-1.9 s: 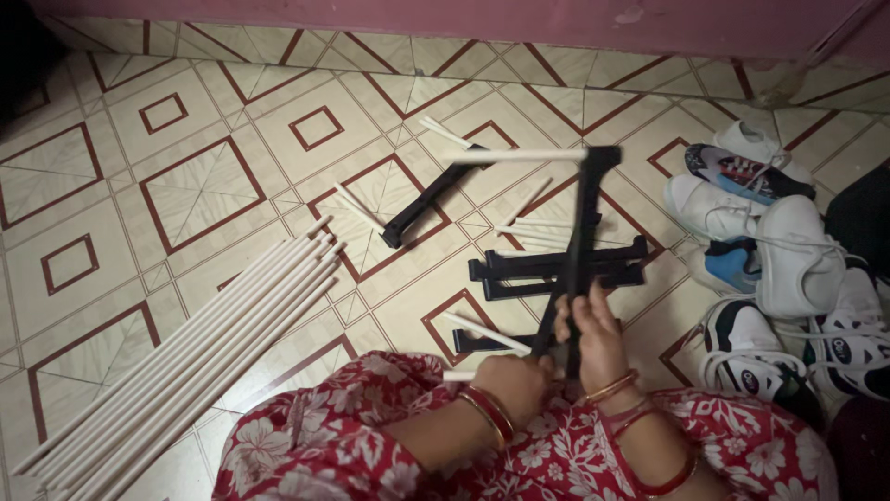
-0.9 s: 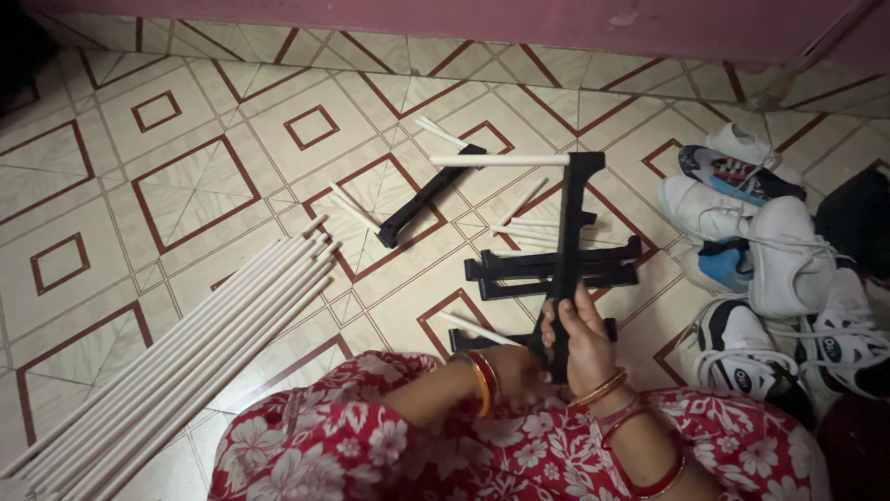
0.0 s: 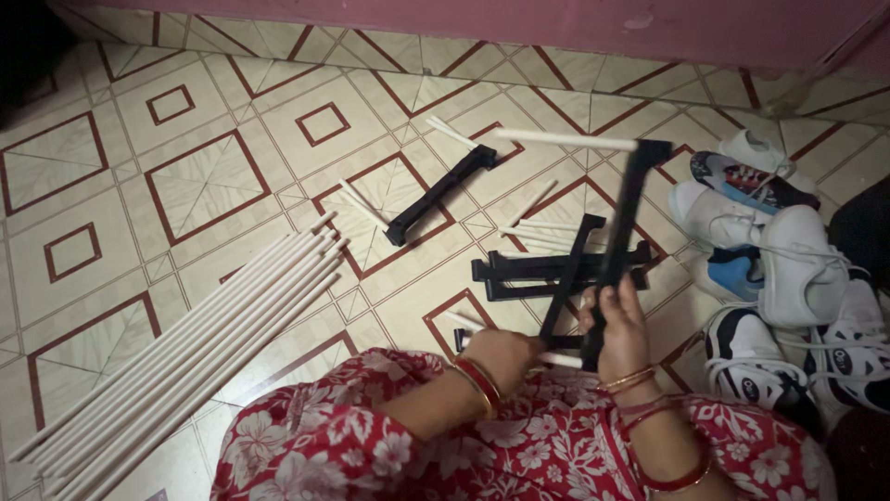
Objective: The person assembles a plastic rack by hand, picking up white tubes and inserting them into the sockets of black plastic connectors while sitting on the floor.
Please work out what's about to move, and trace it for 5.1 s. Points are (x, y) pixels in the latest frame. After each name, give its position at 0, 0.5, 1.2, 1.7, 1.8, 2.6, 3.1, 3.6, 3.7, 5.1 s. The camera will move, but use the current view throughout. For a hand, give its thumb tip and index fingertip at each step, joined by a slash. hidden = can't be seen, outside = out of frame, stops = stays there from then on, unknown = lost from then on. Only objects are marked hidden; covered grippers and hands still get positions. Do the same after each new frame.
black plastic connector with white tube: (620, 248) (555, 259) (577, 254) (593, 264) (601, 267) (523, 199) (408, 174) (417, 168) (419, 170) (421, 186)
short white tube: (535, 355) (515, 379) (516, 369) (509, 364) (494, 344) (418, 250) (321, 210) (335, 198) (336, 203) (347, 218)
black plastic connector: (566, 283) (566, 283) (566, 283) (566, 283) (566, 283) (566, 283) (566, 283) (566, 283) (566, 283) (585, 303)
short white tube: (473, 324) (473, 324) (473, 324) (473, 324) (473, 324) (473, 324) (473, 324) (473, 324) (473, 324) (492, 341)
left hand: (531, 368)/(531, 364) (561, 394)/(548, 393) (534, 388)/(528, 376) (534, 378)/(537, 361) (548, 377)/(540, 354) (475, 273)/(471, 259) (379, 224)/(377, 221) (389, 214)/(388, 212) (387, 216)/(388, 213) (522, 359)/(524, 344)
right hand: (605, 285)/(603, 259) (559, 305)/(549, 279) (574, 293)/(566, 271) (584, 295)/(586, 268) (580, 297)/(588, 269) (568, 309)/(582, 283) (561, 312)/(566, 292) (562, 314)/(561, 296) (564, 313)/(563, 296) (549, 318)/(559, 306)

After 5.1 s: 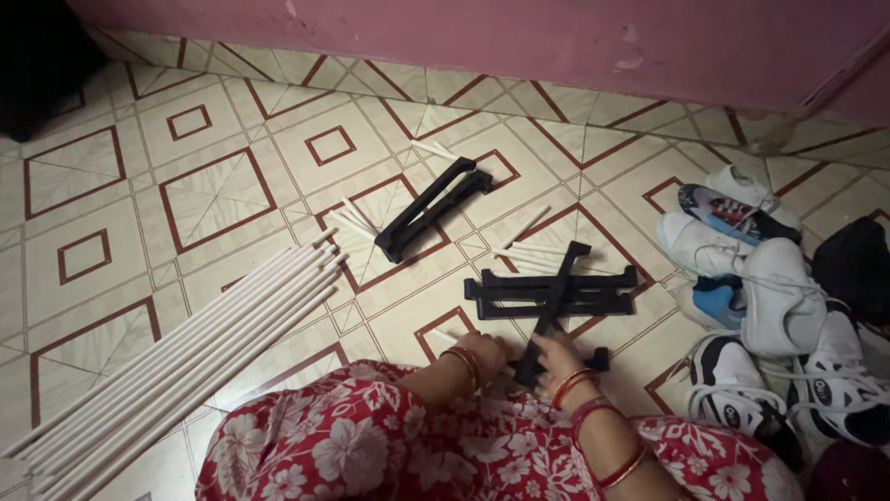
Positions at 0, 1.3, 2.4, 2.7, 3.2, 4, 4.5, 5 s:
black plastic connector: (552, 309) (526, 274) (579, 260) (527, 314) (587, 318) (612, 314) (614, 312) (618, 308)
short white tube: (473, 348) (493, 381) (507, 300) (576, 240) (580, 252) (621, 220) (621, 211) (633, 194)
short white tube: hidden hidden hidden hidden hidden (534, 286) (534, 286) (492, 272)
bunch of black plastic connectors: (549, 292) (549, 292) (549, 292) (549, 292) (549, 292) (539, 320) stops
left hand: (506, 372)/(508, 358) (507, 396)/(513, 383) (510, 308)/(512, 305) (475, 294)/(519, 302) (535, 351)/(550, 341) (486, 337)/(504, 298) (502, 313)/(501, 294) (488, 255)/(497, 248)
right hand: (535, 334)/(546, 324) (534, 328)/(525, 331) (560, 312)/(561, 296) (575, 317)/(572, 295) (598, 311)/(579, 304) (610, 305)/(618, 302) (608, 302)/(614, 295) (618, 301)/(613, 290)

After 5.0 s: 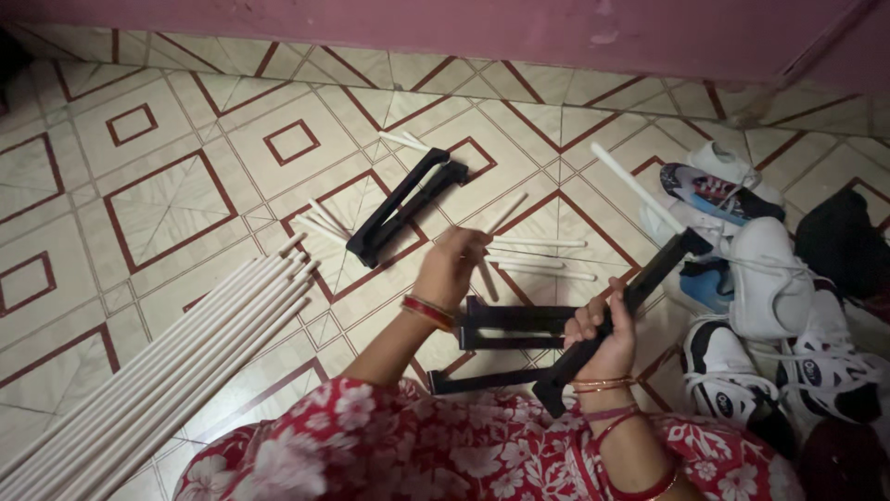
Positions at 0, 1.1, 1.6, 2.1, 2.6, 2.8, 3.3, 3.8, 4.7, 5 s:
black plastic connector: (622, 310) (625, 306) (632, 307) (633, 305) (581, 297) (561, 279) (563, 279) (523, 271) (500, 302) (519, 282)
short white tube: (637, 188) (644, 165) (653, 169) (648, 168) (517, 187) (490, 167) (484, 182) (425, 172) (380, 236) (424, 198)
short white tube: (483, 271) (497, 346) (496, 342) (502, 349) (503, 408) (488, 388) (477, 396) (487, 390) (493, 418) (460, 409)
left hand: (478, 254)/(486, 246) (453, 289)/(457, 290) (460, 300)/(454, 295) (463, 310)/(463, 307) (510, 421)/(529, 407) (485, 401)/(493, 393) (510, 410)/(516, 395) (513, 402)/(515, 392) (526, 416)/(527, 430) (517, 420)/(511, 401)
right hand: (618, 296)/(612, 284) (644, 298)/(613, 278) (648, 295)/(620, 279) (649, 295)/(623, 277) (579, 310)/(561, 287) (525, 332)/(532, 304) (532, 324)/(536, 312) (509, 361)/(516, 319) (507, 382)/(499, 341) (514, 356)/(512, 316)

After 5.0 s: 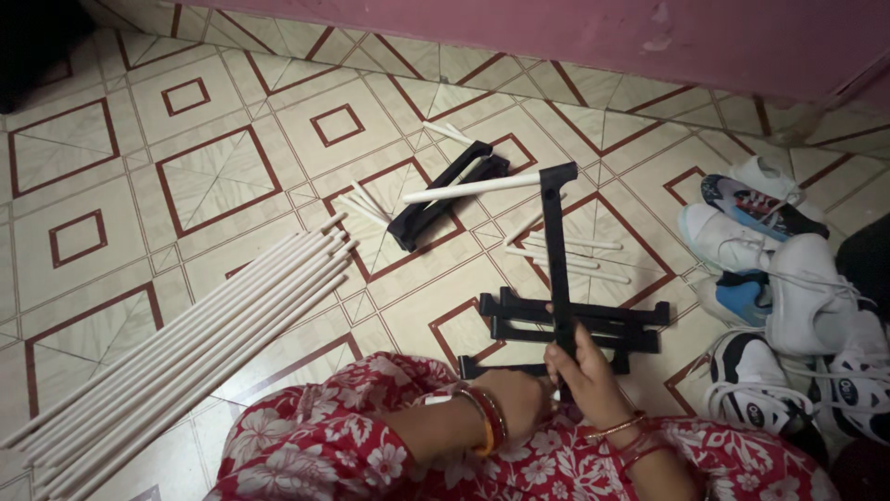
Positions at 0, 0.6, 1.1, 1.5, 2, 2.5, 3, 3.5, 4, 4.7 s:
black plastic connector: (559, 278) (565, 272) (585, 261) (608, 249) (619, 247) (629, 246) (645, 243) (657, 243) (671, 245) (669, 251)
short white tube: (471, 188) (467, 177) (511, 156) (544, 129) (557, 126) (572, 113) (601, 103) (630, 93) (653, 92) (640, 108)
short white tube: (489, 398) (523, 398) (505, 376) (508, 359) (527, 364) (547, 338) (554, 345) (536, 316) (538, 321) (549, 332)
left hand: (548, 412)/(541, 394) (544, 425)/(557, 423) (546, 391)/(538, 381) (554, 374)/(541, 364) (540, 369)/(545, 359) (552, 356)/(563, 348) (553, 345)/(555, 340) (517, 296)/(489, 263) (510, 299)/(482, 280) (535, 320)/(516, 312)
right hand: (549, 349)/(549, 311) (569, 336)/(559, 305) (582, 320)/(571, 289) (590, 311)/(580, 277) (602, 307)/(594, 273) (614, 306)/(604, 270) (629, 303)/(614, 268) (644, 304)/(622, 264) (655, 304)/(635, 263) (647, 306)/(639, 272)

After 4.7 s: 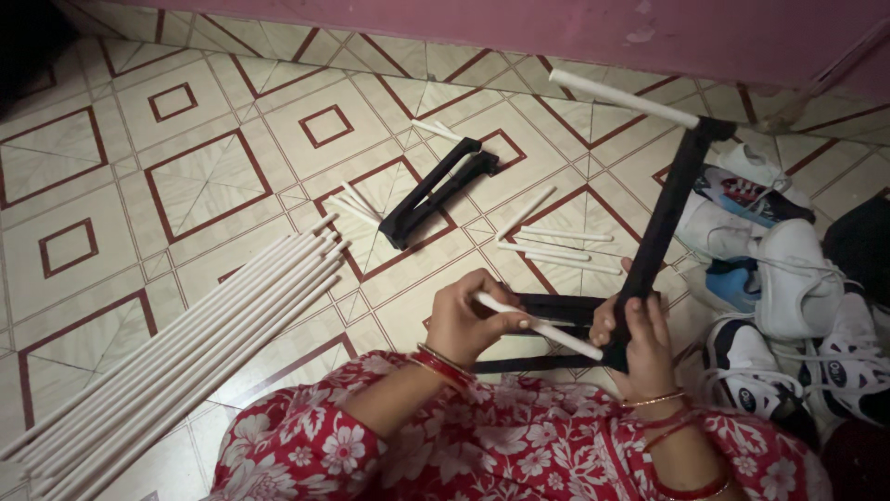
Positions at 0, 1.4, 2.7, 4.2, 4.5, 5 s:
black plastic connector: (656, 241) (566, 264) (540, 267) (567, 259) (560, 258) (581, 262)
short white tube: (624, 99) (474, 172) (440, 179) (454, 178) (459, 177) (512, 164)
short white tube: (538, 326) (525, 386) (503, 392) (511, 400) (514, 380) (516, 368)
left hand: (525, 314)/(505, 306) (534, 401)/(527, 402) (540, 396)/(548, 410) (530, 402)/(515, 424) (529, 391)/(517, 390) (528, 378)/(515, 367)
right hand: (635, 297)/(628, 263) (569, 327)/(558, 309) (549, 335)/(539, 302) (570, 338)/(556, 300) (566, 327)/(555, 298) (574, 319)/(569, 292)

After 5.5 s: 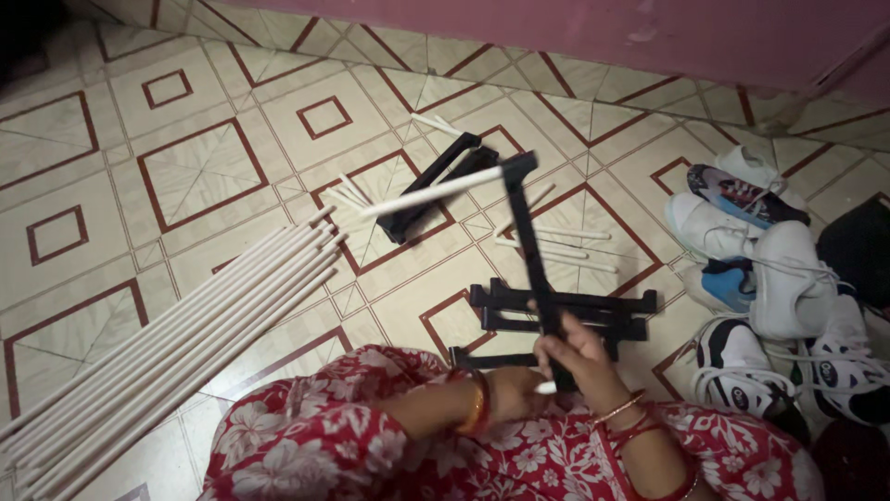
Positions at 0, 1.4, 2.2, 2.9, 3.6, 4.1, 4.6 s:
black plastic connector: (537, 273) (517, 275) (559, 265) (551, 258) (511, 282) (538, 267) (550, 262)
short white tube: (431, 193) (424, 201) (461, 182) (445, 187) (385, 235) (447, 188) (464, 179)
short white tube: (512, 392) (481, 381) (516, 382) (521, 383) (515, 401) (509, 385) (506, 378)
left hand: (555, 404)/(554, 404) (540, 399)/(517, 381) (529, 430)/(519, 409) (539, 388)/(521, 391) (547, 408)/(549, 406) (546, 399)/(531, 383) (548, 391)/(536, 374)
right hand: (543, 342)/(531, 308) (527, 347)/(526, 309) (570, 333)/(562, 301) (562, 331)/(549, 301) (540, 351)/(526, 324) (543, 332)/(537, 299) (551, 325)/(544, 304)

